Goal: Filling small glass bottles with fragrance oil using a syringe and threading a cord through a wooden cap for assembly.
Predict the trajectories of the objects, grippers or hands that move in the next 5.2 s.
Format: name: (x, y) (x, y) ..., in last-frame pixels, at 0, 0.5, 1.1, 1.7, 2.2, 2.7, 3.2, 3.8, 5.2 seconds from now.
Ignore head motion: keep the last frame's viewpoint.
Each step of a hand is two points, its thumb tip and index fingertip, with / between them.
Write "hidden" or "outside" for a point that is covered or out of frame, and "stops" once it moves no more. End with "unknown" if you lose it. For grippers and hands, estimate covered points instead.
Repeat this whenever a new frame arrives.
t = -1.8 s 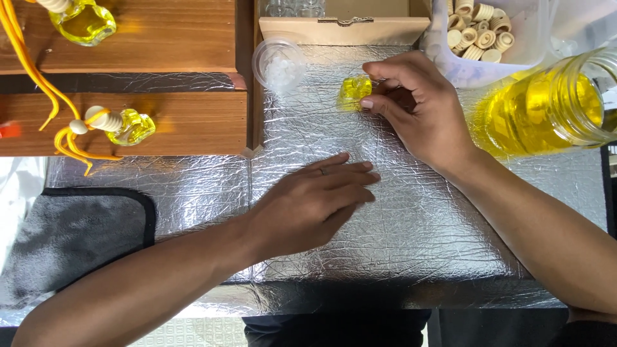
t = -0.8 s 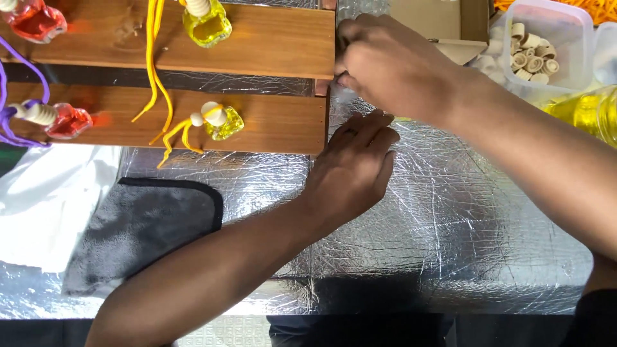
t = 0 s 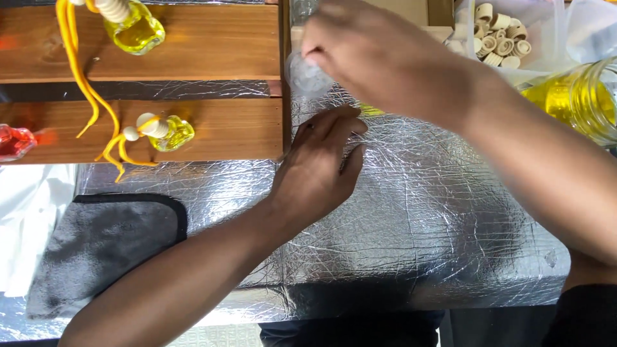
small glass bottle of yellow oil: (370, 108) (370, 108) (370, 108) (381, 101) (378, 107) (381, 107) (382, 111) (383, 110) (385, 121)
small clear plastic stopper: hidden (410, 91) (413, 84) (399, 83) hidden hidden hidden hidden hidden
left hand: (360, 149)/(362, 131) (364, 144)/(365, 114) (384, 109)/(382, 65) (390, 103)/(392, 80) (390, 106)/(396, 80) (389, 101)/(399, 82) (390, 99)/(400, 82) (393, 94)/(402, 74) (393, 100)/(404, 79)
right hand: (318, 58)/(325, 65) (413, 106)/(420, 100) (413, 81)/(410, 69) (402, 92)/(405, 75) (401, 100)/(401, 84) (407, 87)/(403, 71) (409, 88)/(400, 85) (404, 98)/(402, 73) (390, 119)/(399, 81)

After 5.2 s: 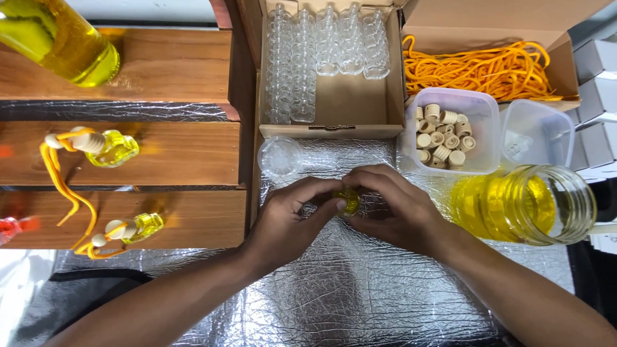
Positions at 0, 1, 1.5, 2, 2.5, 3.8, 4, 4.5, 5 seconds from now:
small glass bottle of yellow oil: (347, 200) (350, 201) (349, 195) (346, 200) (348, 192) (356, 187) (359, 183) (356, 195) (359, 197)
small clear plastic stopper: hidden hidden (350, 176) (348, 182) (344, 179) (337, 198) (339, 194) (348, 189) (356, 183)
left hand: (342, 198)/(350, 181) (353, 214)/(354, 190) (344, 210)/(346, 170) (340, 213)/(337, 181) (342, 210)/(333, 163) (339, 208)/(333, 191) (339, 207)/(336, 190) (334, 200)/(337, 190) (347, 214)/(345, 192)
right hand: (343, 209)/(347, 180) (348, 209)/(355, 179) (347, 202)/(353, 172) (346, 220)/(355, 180) (352, 220)/(361, 175) (363, 204)/(370, 174) (364, 201)/(374, 170) (357, 215)/(370, 189) (349, 221)/(367, 184)

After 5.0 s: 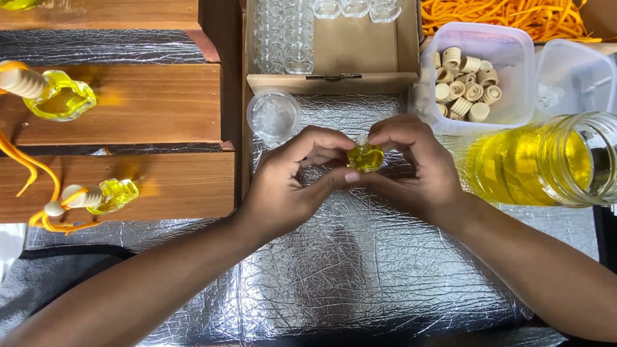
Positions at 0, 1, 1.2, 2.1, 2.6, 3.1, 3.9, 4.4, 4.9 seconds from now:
small glass bottle of yellow oil: (365, 157) (346, 126) stops
small clear plastic stopper: (362, 140) (351, 117) stops
left hand: (352, 174)/(349, 149) (331, 151)/(345, 120) (332, 151)/(346, 121) (326, 155)/(344, 131) (320, 156)/(347, 146) (320, 167)/(340, 182) (326, 178)/(344, 194) stops
right hand: (354, 185)/(375, 140) (363, 142)/(357, 122) (364, 143)/(359, 121) (439, 165)/(427, 159) (454, 99)/(441, 84) (467, 88)/(472, 104) (498, 88)/(474, 69) (484, 83)/(460, 75) (485, 92)/(466, 82)

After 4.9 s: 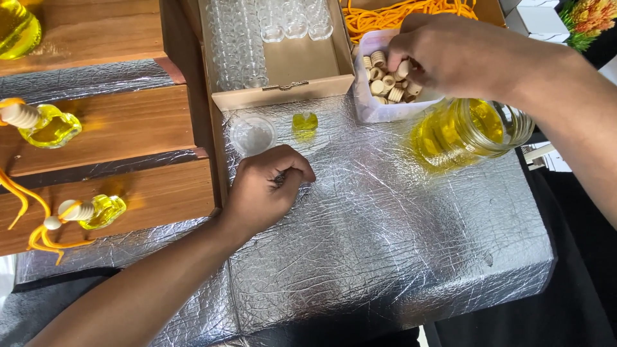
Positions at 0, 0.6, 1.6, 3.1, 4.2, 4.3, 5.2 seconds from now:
ribbed wooden cap: hidden (380, 89) (391, 77) (328, 169) (324, 161) (320, 161) (317, 174)
orange cord: hidden hidden hidden hidden outside (408, 166) (356, 263)
left hand: (294, 169)/(311, 179) (301, 171)/(315, 161) (304, 167)/(316, 161) (329, 184)/(333, 164) (328, 179)/(331, 157) (327, 177)/(326, 158) (323, 177)/(331, 175)
right hand: (407, 79)/(393, 74) (403, 84)/(372, 92) (394, 85)/(383, 91) outside/(398, 7) outside (504, 15)/(507, 27) (327, 189)/(327, 198)

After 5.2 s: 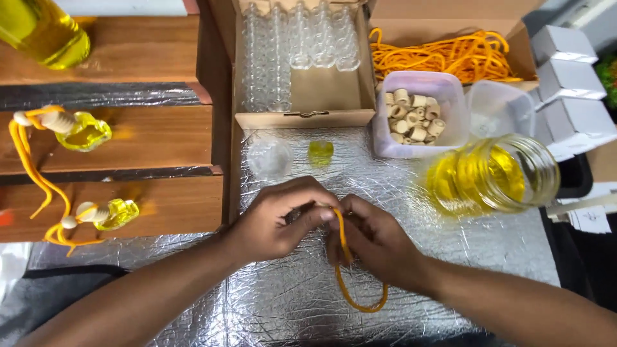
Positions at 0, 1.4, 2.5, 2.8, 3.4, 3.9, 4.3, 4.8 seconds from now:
ribbed wooden cap: (326, 209) (322, 197) (321, 187) (317, 183) (314, 181) (320, 188) (322, 188) (328, 205)
orange cord: (355, 305) (349, 297) (356, 293) (356, 288) (354, 283) (356, 283) stops
left hand: (331, 213)/(340, 212) (329, 213)/(320, 187) (318, 195)/(334, 181) (322, 198)/(325, 175) (314, 188)/(323, 172) (320, 196)/(326, 179) (322, 199)/(325, 180) (331, 215)/(325, 198)
right hand: (334, 223)/(333, 231) (341, 215)/(338, 205) (354, 198)/(345, 185) (353, 194)/(354, 181) (349, 200)/(354, 189) (352, 192)/(353, 184) (346, 195)/(349, 187) (335, 206)/(328, 198)

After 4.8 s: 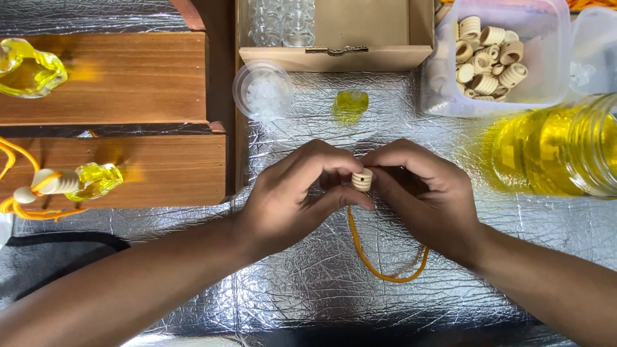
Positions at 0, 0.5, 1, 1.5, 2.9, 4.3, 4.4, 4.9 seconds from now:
ribbed wooden cap: (362, 179) (369, 186) (362, 162) (362, 160) (402, 146) (392, 163) (385, 170) (394, 154)
orange cord: (392, 280) (394, 281) (393, 281) (394, 281) (394, 262) (383, 248) (382, 250) (378, 242)
left hand: (364, 191)/(359, 171) (374, 200)/(370, 184) (361, 176)/(363, 155) (363, 176)/(360, 150) (343, 194)/(354, 174) (337, 182)/(339, 197) (345, 158)/(338, 169) (346, 199)/(341, 203)
right hand: (368, 178)/(359, 168) (375, 174)/(364, 176) (379, 166)/(381, 157) (380, 166)/(378, 151) (397, 157)/(415, 136) (373, 178)/(394, 155) (372, 185)/(385, 159) (377, 167)/(395, 145)

